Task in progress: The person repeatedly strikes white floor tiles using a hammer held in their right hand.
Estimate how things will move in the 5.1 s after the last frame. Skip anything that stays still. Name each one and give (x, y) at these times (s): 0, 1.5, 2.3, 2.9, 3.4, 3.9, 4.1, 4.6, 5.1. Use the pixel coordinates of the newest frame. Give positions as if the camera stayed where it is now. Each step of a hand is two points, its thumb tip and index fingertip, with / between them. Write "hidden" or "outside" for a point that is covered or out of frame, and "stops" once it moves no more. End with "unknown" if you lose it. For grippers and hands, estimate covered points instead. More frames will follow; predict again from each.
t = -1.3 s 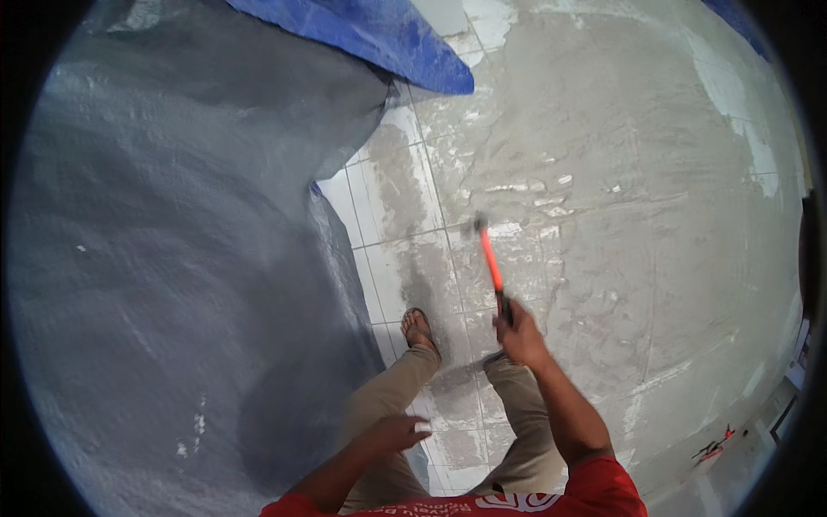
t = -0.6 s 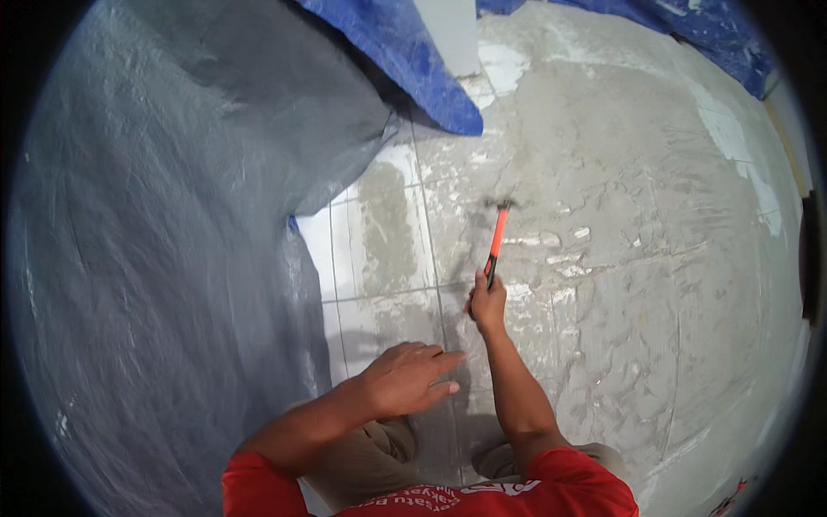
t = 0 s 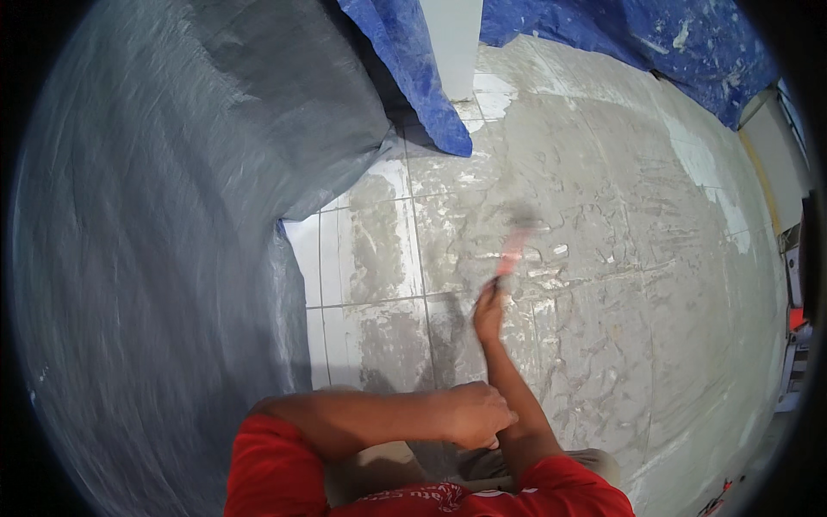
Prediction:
claw hammer with red and black handle: (509, 258) (558, 249) (525, 261) (687, 235) (527, 189) (451, 289) (499, 218) (483, 266) (716, 249)
left hand: (489, 445)/(506, 420) (480, 431)/(503, 401) (487, 439)/(508, 414) (476, 441)/(498, 414) (476, 447)/(500, 419) (474, 441)/(494, 415) (478, 444)/(504, 415) (483, 451)/(499, 427) (474, 439)/(488, 415)
right hand: (486, 288)/(491, 286) (522, 258)/(517, 260) (498, 283)/(496, 288) (625, 188)/(612, 185) (511, 228)/(501, 234) (446, 315)/(448, 326) (486, 252)/(480, 265) (472, 296)/(480, 299) (642, 197)/(626, 190)

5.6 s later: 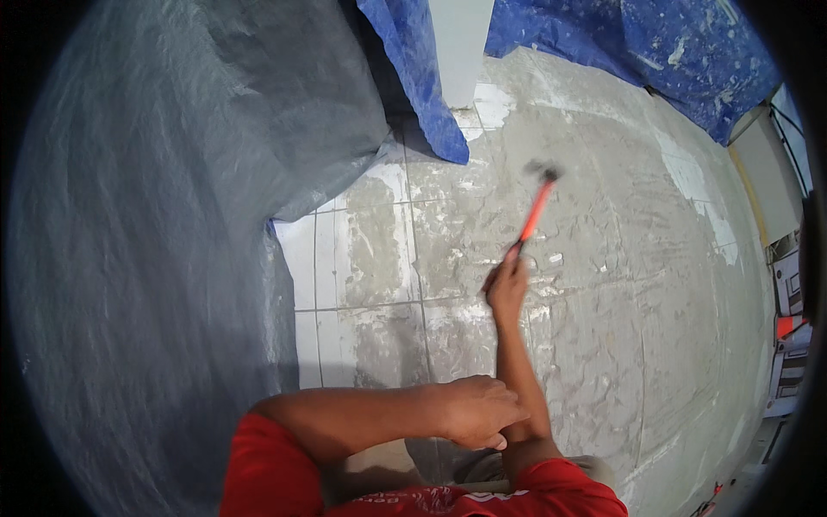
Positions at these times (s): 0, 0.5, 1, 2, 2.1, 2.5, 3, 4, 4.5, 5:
claw hammer with red and black handle: (530, 225) (485, 281) (670, 260) (463, 283) (470, 270) (573, 241) (542, 209) (669, 257) (576, 215) (489, 265)
left hand: (493, 444)/(518, 414) (505, 440)/(529, 411) (488, 442)/(510, 414) (486, 445)/(507, 417) (484, 446)/(506, 417) (484, 443)/(509, 413) (488, 446)/(512, 415) (479, 436)/(499, 406) (482, 439)/(505, 409) (483, 441)/(505, 410)
right hand: (509, 253)/(502, 266) (474, 302)/(479, 304) (607, 234)/(603, 228) (462, 306)/(462, 318) (465, 295)/(465, 308) (522, 244)/(525, 239) (524, 243)/(515, 250) (604, 232)/(597, 223) (553, 242)/(540, 246) (479, 289)/(478, 298)

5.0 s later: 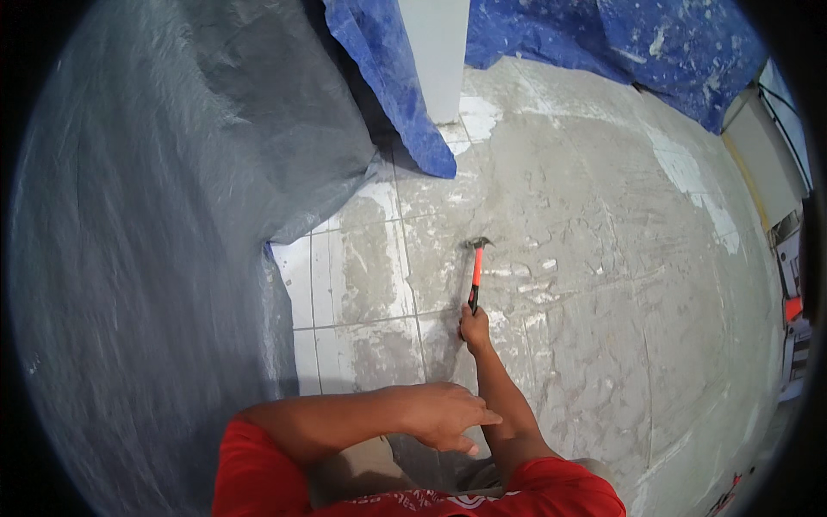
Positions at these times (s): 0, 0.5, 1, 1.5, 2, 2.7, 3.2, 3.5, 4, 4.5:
claw hammer with red and black handle: (477, 277) (640, 261) (565, 197) (465, 279) (571, 241) (640, 243) (521, 189) (597, 227) (534, 181) (455, 264)
left hand: (470, 451)/(493, 419) (462, 446)/(483, 415) (465, 452)/(489, 420) (456, 448)/(477, 417) (455, 436)/(473, 400) (479, 480)/(495, 443) (475, 484)/(501, 450) (468, 480)/(494, 444) (461, 490)/(486, 455) (457, 487)/(483, 453)
right hand: (468, 301)/(468, 310) (567, 232)/(571, 226) (526, 231)/(526, 229) (460, 290)/(454, 306) (526, 243)/(523, 243) (589, 219)/(581, 215) (504, 221)/(495, 229) (543, 208)/(542, 206) (516, 213)/(508, 213) (445, 276)/(443, 289)

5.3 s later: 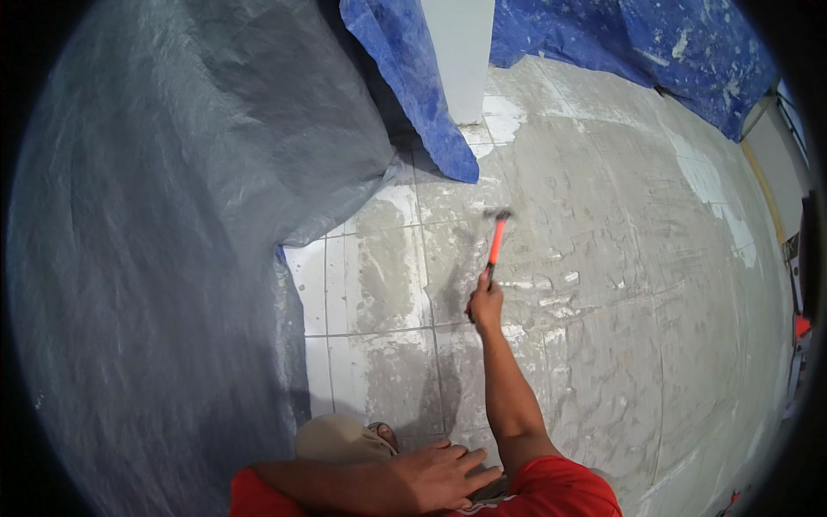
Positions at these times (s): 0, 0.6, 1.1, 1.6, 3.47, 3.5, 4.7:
claw hammer with red and black handle: (494, 255) (470, 274) (573, 240) (556, 210) (475, 283) (472, 282) (587, 239)
right hand: (483, 273)/(476, 290) (464, 288)/(459, 302) (535, 242)/(536, 240) (533, 238)/(525, 243) (476, 292)/(477, 299) (465, 298)/(463, 309) (541, 250)/(550, 243)

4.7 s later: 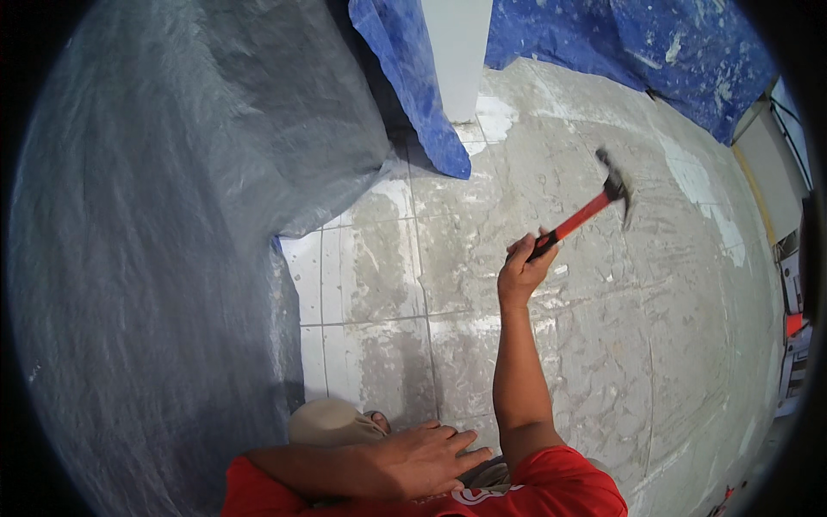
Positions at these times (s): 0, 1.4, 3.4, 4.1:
claw hammer with red and black handle: (569, 225) (564, 191) (480, 247) (519, 240)
right hand: (526, 235)/(534, 230) (531, 223)/(532, 219) (483, 267)/(487, 269) (483, 258)/(486, 265)

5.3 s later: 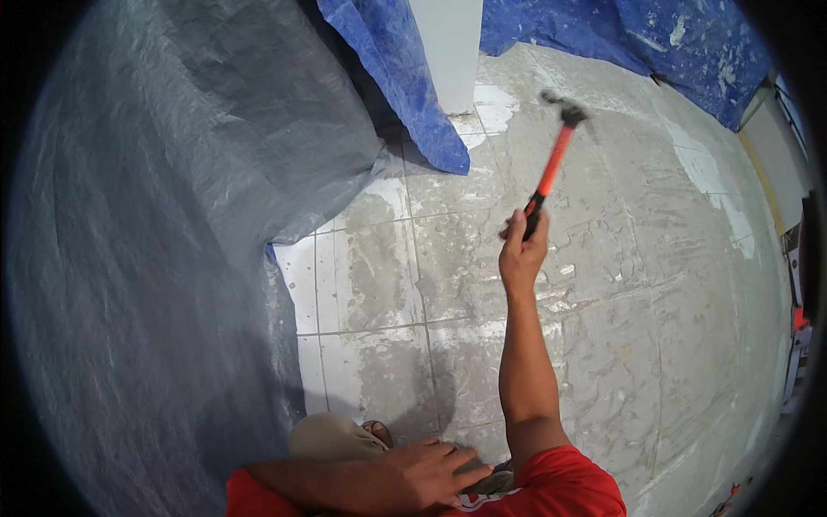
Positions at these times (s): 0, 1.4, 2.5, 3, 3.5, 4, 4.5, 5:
claw hammer with red and black handle: (548, 178) (533, 258) (655, 242) (496, 220) (506, 270) (666, 228) (550, 238) (493, 275)
right hand: (519, 213)/(520, 213) (516, 271)/(509, 283) (600, 232)/(597, 227) (493, 257)/(498, 251) (497, 281)/(499, 287) (612, 226)/(608, 218) (534, 259)/(525, 272) (492, 282)/(491, 290)

